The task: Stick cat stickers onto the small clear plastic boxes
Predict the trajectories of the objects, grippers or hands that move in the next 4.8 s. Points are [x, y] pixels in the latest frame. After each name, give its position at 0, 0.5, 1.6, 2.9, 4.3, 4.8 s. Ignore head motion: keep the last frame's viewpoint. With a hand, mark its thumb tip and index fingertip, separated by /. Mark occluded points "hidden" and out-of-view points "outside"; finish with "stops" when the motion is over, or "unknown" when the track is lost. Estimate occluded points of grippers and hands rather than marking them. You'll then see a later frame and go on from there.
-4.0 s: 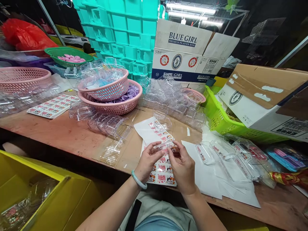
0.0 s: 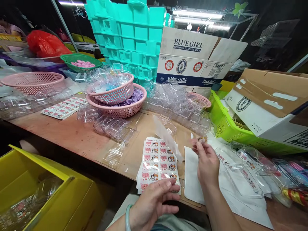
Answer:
cat sticker sheet: [167, 137] [155, 132] [166, 153] stops
small clear plastic box: [168, 129] hidden [161, 153] [171, 180] [163, 167] [169, 165]
cat sticker: [198, 141] [170, 126] [174, 144] [182, 152] [174, 166] [173, 167]
left hand: [172, 184]/[178, 183] [174, 146]/[154, 121] [160, 147]/[164, 144] [159, 168]/[175, 155] [161, 161]/[165, 156] [167, 166]/[167, 155]
right hand: [197, 142]/[194, 141] [162, 131]/[170, 118] [172, 156]/[170, 151] [183, 156]/[182, 154] [168, 163]/[168, 168] [179, 163]/[193, 145]

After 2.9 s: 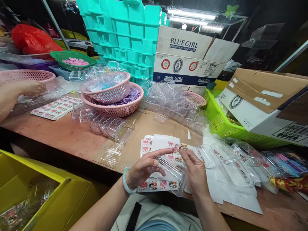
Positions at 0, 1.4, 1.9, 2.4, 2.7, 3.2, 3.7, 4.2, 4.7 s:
cat sticker sheet: [164, 146] [164, 146] [164, 146] [164, 146] [169, 149] [169, 159] [172, 162] [170, 163] [170, 158]
small clear plastic box: [171, 175] [164, 163] [168, 161] [209, 138] [203, 138] stops
cat sticker: [180, 148] [174, 162] [171, 163] [186, 154] [194, 149] [208, 141] stops
left hand: [160, 163]/[174, 151] [161, 157]/[165, 152] [167, 162]/[166, 152] [162, 145]/[153, 138] [162, 136]/[161, 134] [165, 149]/[165, 142] [166, 149]/[167, 142] [166, 149]/[168, 143] [165, 146]/[168, 141]
right hand: [182, 151]/[181, 149] [168, 159]/[167, 164] [178, 158]/[191, 141] [211, 141]/[214, 130] [199, 137]/[198, 132] [170, 146]/[168, 142] [174, 146]/[171, 143] [171, 147]/[169, 144] [170, 148]/[169, 145]

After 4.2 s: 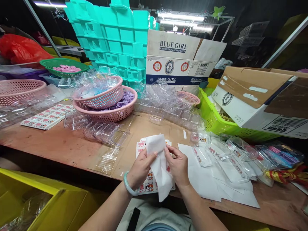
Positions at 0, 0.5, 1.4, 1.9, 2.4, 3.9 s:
cat sticker sheet: [160, 166] [159, 161] [155, 167] [160, 173] stops
small clear plastic box: [155, 119] [155, 119] [155, 119] [155, 119] [155, 119] [158, 159]
cat sticker: hidden hidden hidden [191, 139] [163, 144] [157, 160]
left hand: [159, 152]/[162, 145] [158, 149]/[161, 143] [153, 151]/[155, 145] [148, 149]/[141, 140] [159, 144]/[160, 145] [149, 151]/[156, 150]
right hand: [165, 148]/[163, 146] [164, 149]/[163, 146] [161, 151]/[161, 150] [193, 140]/[192, 141] unknown

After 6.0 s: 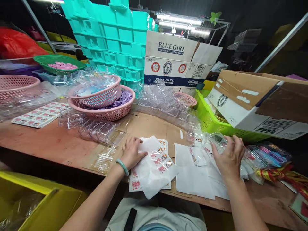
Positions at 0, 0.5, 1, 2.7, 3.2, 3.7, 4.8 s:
cat sticker sheet: [154, 167] [152, 162] [149, 157] [146, 153] stops
small clear plastic box: [218, 142] [223, 179] stops
small clear plastic box: hidden hidden hidden hidden [173, 165] [154, 155] [156, 153]
cat sticker: [189, 172] [219, 185] stops
cat sticker: hidden hidden hidden [169, 156] [164, 138] [159, 150] [158, 154]
left hand: [145, 151]/[143, 144] [146, 146]/[150, 143] [150, 151]/[153, 147] [167, 153]/[170, 154] [158, 136]/[172, 144] [150, 148]/[154, 146] [155, 154]/[154, 146]
right hand: [211, 143]/[220, 135] [163, 144]/[162, 143] [158, 152]/[158, 147] unknown

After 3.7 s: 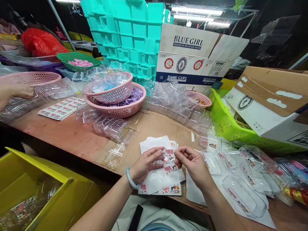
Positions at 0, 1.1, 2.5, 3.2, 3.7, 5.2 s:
cat sticker sheet: [159, 164] [159, 164] [172, 149] [166, 155] [168, 155] [156, 149]
small clear plastic box: [165, 158] [167, 156] [242, 148] stops
cat sticker: [169, 153] [168, 157] [240, 144] stops
left hand: [161, 151]/[165, 149] [166, 158]/[165, 149] [162, 150]/[163, 143] [170, 160]/[173, 154] [173, 162]/[176, 155] [177, 152]/[181, 152]
right hand: [177, 151]/[177, 155] [173, 155]/[181, 150] [184, 143]/[181, 144] [185, 157]/[181, 154] [186, 160]/[181, 156] [181, 161]/[184, 148]

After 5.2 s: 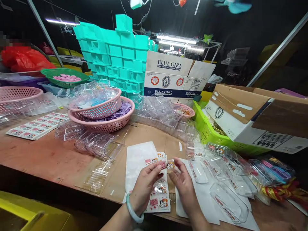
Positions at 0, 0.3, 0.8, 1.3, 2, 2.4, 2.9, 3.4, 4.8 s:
small clear plastic box: hidden hidden [186, 129] [176, 135] [167, 140] [169, 184] [158, 168] [154, 174] [160, 189]
small clear plastic box: hidden hidden hidden [168, 133] [154, 133] [151, 135] stops
cat sticker: [167, 165] [161, 160] [164, 164] hidden hidden [155, 160] [169, 163] [159, 173] [159, 196]
left hand: [163, 165]/[167, 164] [161, 162]/[163, 158] [166, 165]/[168, 165] [169, 142]/[156, 132] [152, 133]/[149, 129] [156, 163]/[166, 166] [145, 167]/[145, 156] [146, 171]/[147, 161] [152, 192]/[154, 170]
right hand: [168, 173]/[171, 160] [183, 144]/[185, 135] [191, 140]/[191, 120] [183, 144]/[182, 121] [170, 151]/[171, 120] [178, 200]/[161, 159] [171, 164]/[171, 163] [160, 173]/[163, 175] [167, 191]/[167, 169]

